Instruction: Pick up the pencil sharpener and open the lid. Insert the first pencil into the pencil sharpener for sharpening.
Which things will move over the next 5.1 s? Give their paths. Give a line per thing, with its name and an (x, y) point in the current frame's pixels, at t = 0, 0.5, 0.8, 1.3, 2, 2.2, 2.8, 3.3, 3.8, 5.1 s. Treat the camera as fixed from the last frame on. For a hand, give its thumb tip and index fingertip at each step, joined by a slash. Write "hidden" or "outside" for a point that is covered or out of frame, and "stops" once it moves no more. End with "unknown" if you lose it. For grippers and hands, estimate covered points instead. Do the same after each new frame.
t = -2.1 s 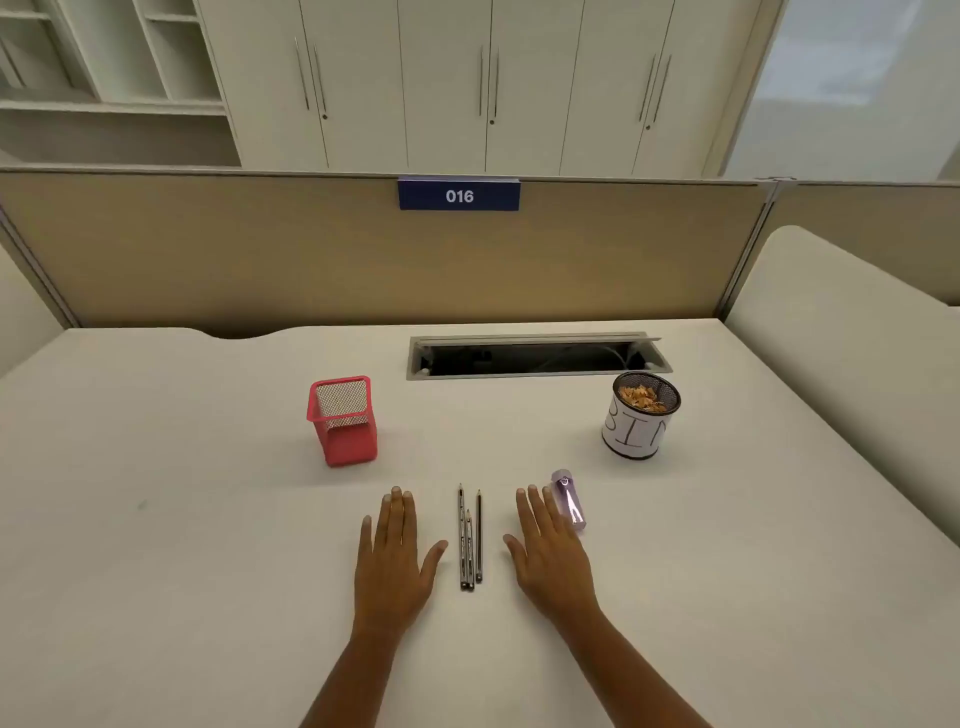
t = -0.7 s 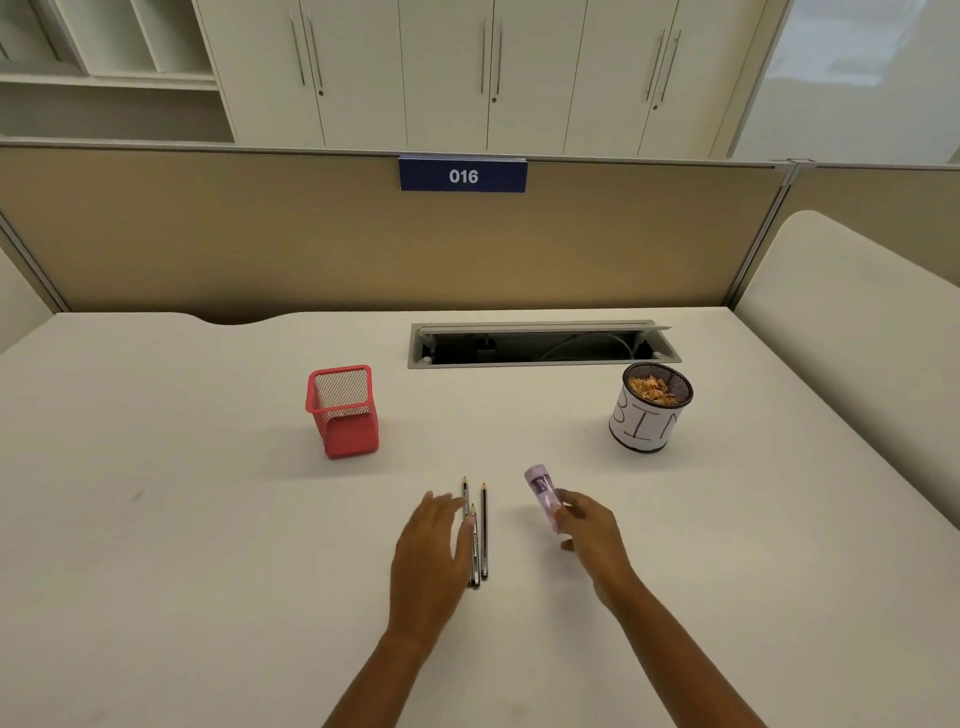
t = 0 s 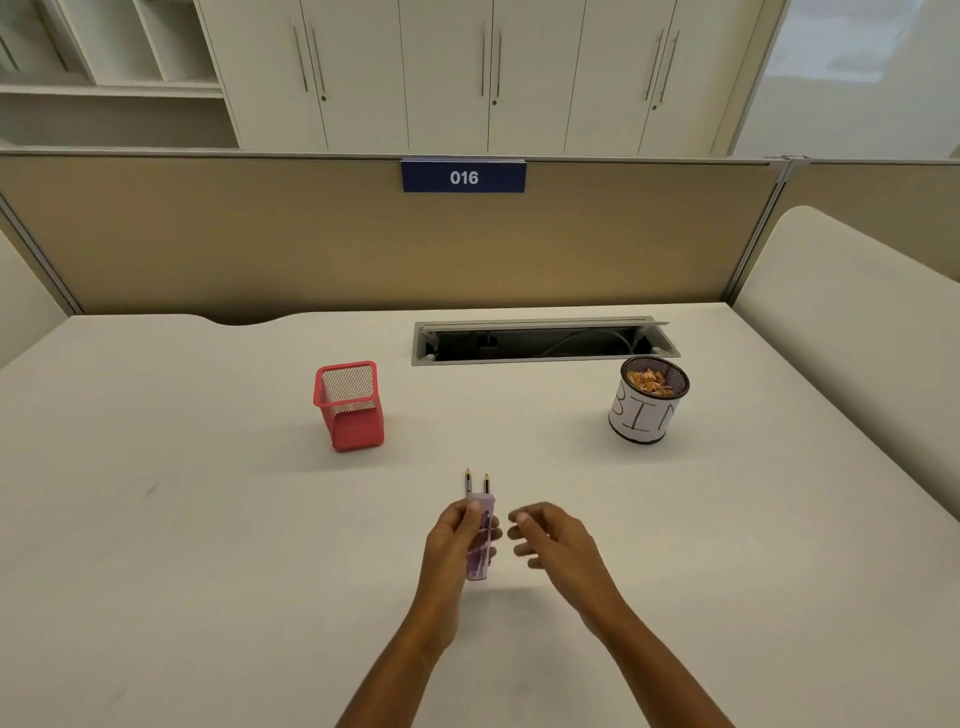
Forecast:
purple pencil sharpener: (480, 536) (473, 560) (485, 554) (471, 557) (485, 552) (500, 560) (455, 569) (456, 547) (456, 550) (443, 516)
long dark striped pencil: (486, 486) (486, 486) (486, 486) (486, 486) (486, 486) (486, 486) (480, 521) (518, 515) (508, 557) (497, 553)
left hand: (475, 500)/(495, 504) (473, 504)/(491, 556) (477, 505)/(509, 552) (481, 524)/(490, 569) (470, 519)/(495, 573) (488, 521)/(512, 583) (440, 523)/(472, 579) (459, 534)/(468, 542) (464, 553)/(471, 543) (413, 486)/(424, 492)
right hand: (518, 513)/(504, 518) (478, 515)/(457, 509) (491, 504)/(477, 500) (490, 515)/(468, 507) (510, 505)/(485, 513) (512, 493)/(491, 508) (487, 516)/(493, 507) (531, 517)/(522, 508) (518, 537)/(500, 515) (509, 574)/(512, 560)

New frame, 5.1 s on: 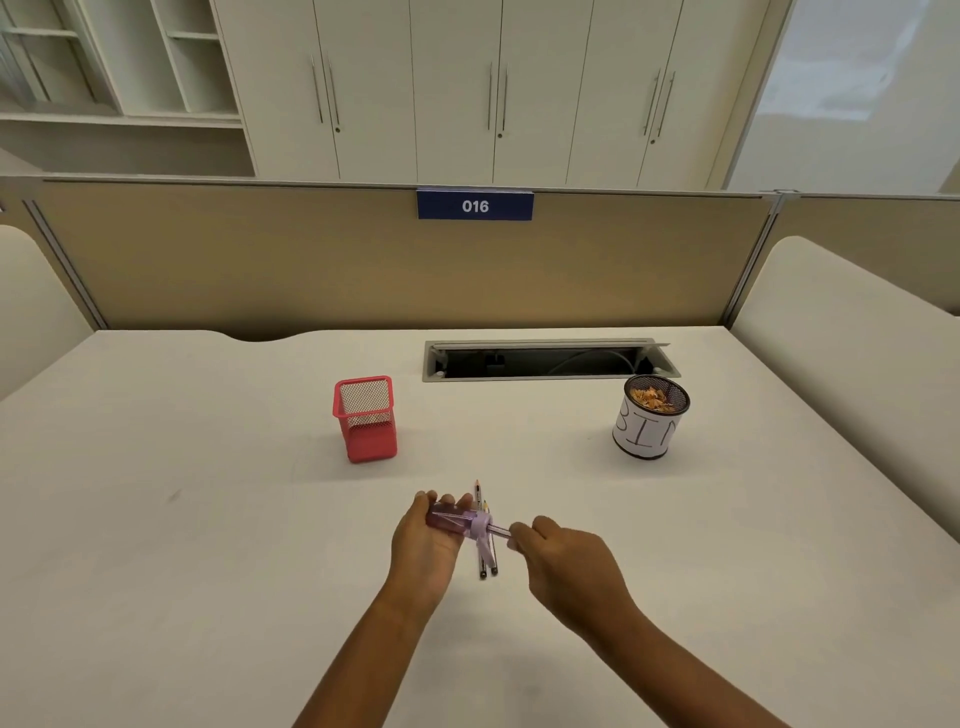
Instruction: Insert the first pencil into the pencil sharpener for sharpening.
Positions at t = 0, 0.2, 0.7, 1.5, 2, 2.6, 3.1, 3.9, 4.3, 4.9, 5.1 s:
purple pencil sharpener: (458, 521) (460, 533) (476, 531) (478, 539) (483, 537) (486, 543) (485, 543) (494, 548) (494, 543) (506, 546) (497, 538)
long dark striped pencil: (519, 537) (518, 568) (529, 534) (531, 563) (532, 551) (538, 551) (532, 538) (540, 551) (548, 548) (560, 559) (548, 534)
left hand: (429, 492)/(440, 498) (432, 492)/(445, 499) (445, 510)/(467, 517) (449, 506)/(465, 514) (455, 509)/(471, 515) (457, 520)/(475, 526) (460, 523)/(483, 530) (467, 526)/(484, 533) (470, 520)/(484, 526) (482, 519)/(498, 522) (476, 517)/(493, 519)
right hand: (520, 577)/(523, 564) (511, 556)/(502, 580) (542, 553)/(535, 541) (532, 562)/(521, 583) (530, 563)/(530, 582) (534, 565)/(538, 574) (571, 601)/(571, 571) (545, 558)/(549, 559) (525, 543)/(541, 541) (549, 547)/(550, 575) (568, 597)/(569, 561)

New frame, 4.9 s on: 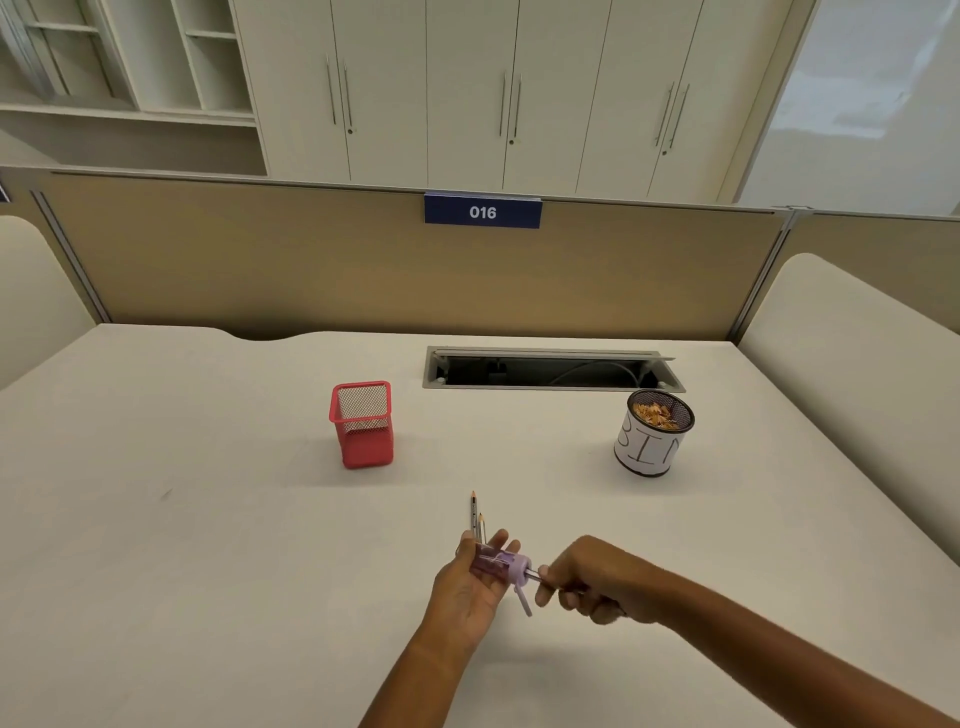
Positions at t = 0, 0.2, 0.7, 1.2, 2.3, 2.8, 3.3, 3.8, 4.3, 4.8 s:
long dark striped pencil: (555, 582) (543, 554) (556, 606) (551, 581) (554, 586) (565, 621) (550, 574) (545, 569) (571, 615) (558, 609)
right hand: (544, 567)/(544, 597) (562, 620)/(565, 582) (552, 588)/(541, 614) (544, 585)/(546, 611) (520, 588)/(537, 566) (544, 593)/(537, 612) (548, 611)/(548, 605) (560, 650)/(553, 606) (545, 590)/(542, 613) (548, 594)/(538, 619)

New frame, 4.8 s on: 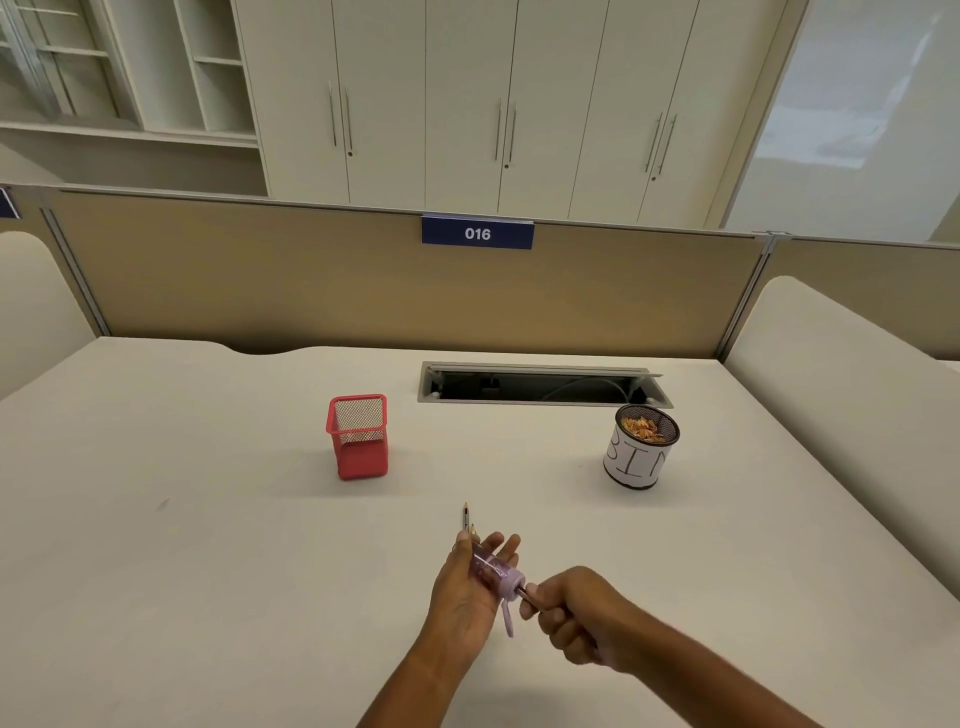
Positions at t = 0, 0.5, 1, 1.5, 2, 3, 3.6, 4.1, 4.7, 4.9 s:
purple pencil sharpener: (497, 572) (498, 564) (505, 567) (499, 557) (511, 558) (493, 554) (497, 563) (505, 561) stops
long dark striped pencil: (546, 614) (537, 574) (562, 617) (539, 571) (572, 614) (539, 572) (547, 587) (557, 619) (547, 579) (546, 603)
left hand: (468, 532)/(488, 537) (470, 534)/(487, 534) (478, 526)/(494, 534) (470, 527)/(487, 525) (484, 517)/(501, 525) (463, 524)/(486, 522) (471, 528)/(490, 527) (477, 518)/(496, 528) stops
right hand: (537, 600)/(527, 623) (553, 668)/(543, 626) (540, 597)/(531, 609) (549, 649)/(546, 617) (546, 599)/(551, 600) (551, 636)/(554, 606) (529, 586)/(534, 576) (548, 598)/(541, 612) (546, 630)/(551, 614) (543, 593)/(539, 620)

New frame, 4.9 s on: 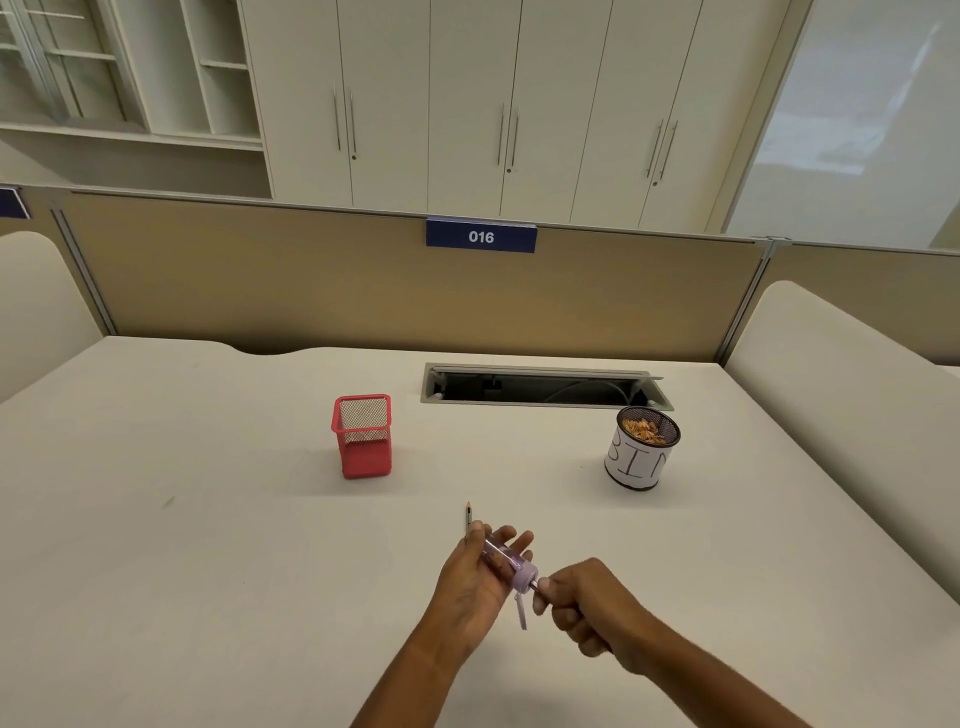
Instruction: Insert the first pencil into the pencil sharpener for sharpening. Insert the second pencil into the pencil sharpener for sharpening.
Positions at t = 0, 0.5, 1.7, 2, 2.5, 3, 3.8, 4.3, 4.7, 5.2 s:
purple pencil sharpener: (509, 563) (486, 551) (454, 564) (451, 560) (443, 566) (436, 570) (449, 561) (468, 554) (475, 537) (495, 548)
long dark striped pencil: (550, 594) (589, 604) (556, 548) (548, 538) stops
short striped pencil: hidden hidden (479, 558) (479, 558) (479, 558) (482, 552) (514, 574) (520, 550) (530, 572) (542, 539)
left hand: (482, 521)/(497, 531) (464, 511)/(476, 521) (430, 564)/(455, 557) (423, 557)/(447, 555) (412, 561)/(431, 562) (408, 565)/(429, 564) (423, 549)/(450, 556) (446, 541)/(472, 547) (456, 524)/(477, 530) (478, 545)/(496, 545)
right hand: (546, 590)/(542, 615) (547, 589)/(553, 606) (540, 559)/(546, 554) (536, 552)/(546, 548) (485, 568)/(490, 551) (492, 572)/(489, 550) (513, 567)/(510, 571) (537, 603)/(528, 581) (529, 559)/(522, 581) (567, 561)/(562, 560)

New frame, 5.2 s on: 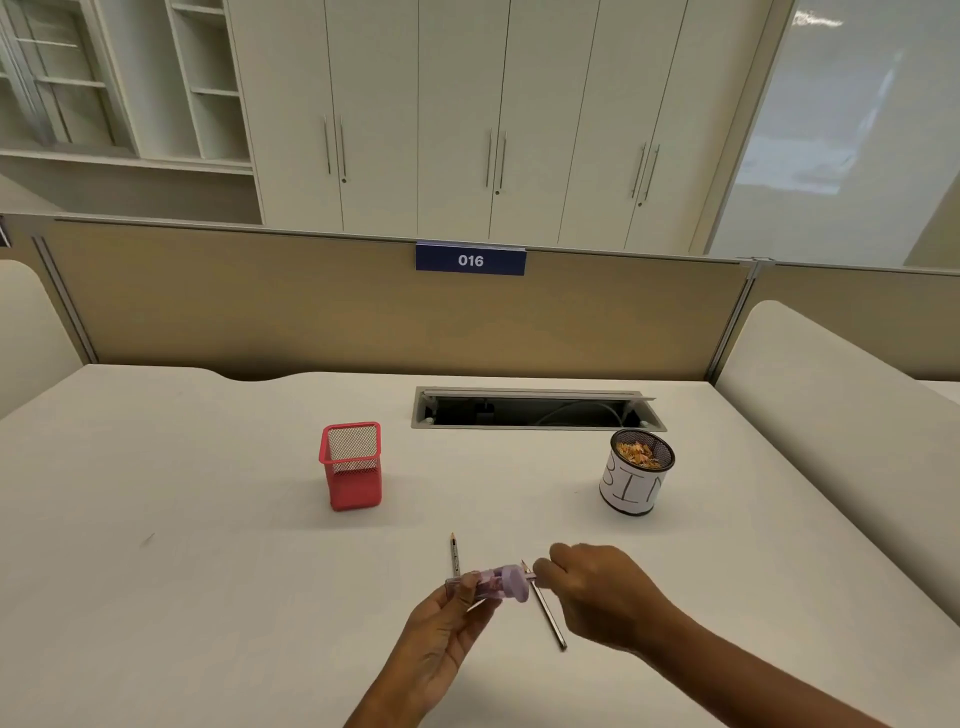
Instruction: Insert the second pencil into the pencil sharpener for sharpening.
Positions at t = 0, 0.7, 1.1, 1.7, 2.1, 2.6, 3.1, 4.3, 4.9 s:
purple pencil sharpener: (489, 584) (488, 598) (490, 598) (501, 601) (496, 588) (497, 593) (514, 600) (503, 584) (509, 584)
short striped pencil: (538, 578) (537, 597) (539, 617) (558, 629) (544, 593) (549, 599) (565, 627) (552, 592) (559, 591)
left hand: (472, 581)/(491, 581) (473, 591)/(491, 592) (473, 588)/(485, 585) (487, 591)/(500, 588) (482, 581)/(495, 582) (482, 584)/(493, 581) (502, 588)/(514, 587) (493, 575)/(506, 578) (497, 573)/(509, 577)
right hand: (564, 598)/(559, 597) (557, 643)/(554, 623) (537, 612)/(542, 629) (556, 616)/(550, 638) (584, 678)/(580, 644) (532, 584)/(544, 597) (562, 621)/(569, 642) (589, 668)/(567, 619) (587, 645)/(576, 638)

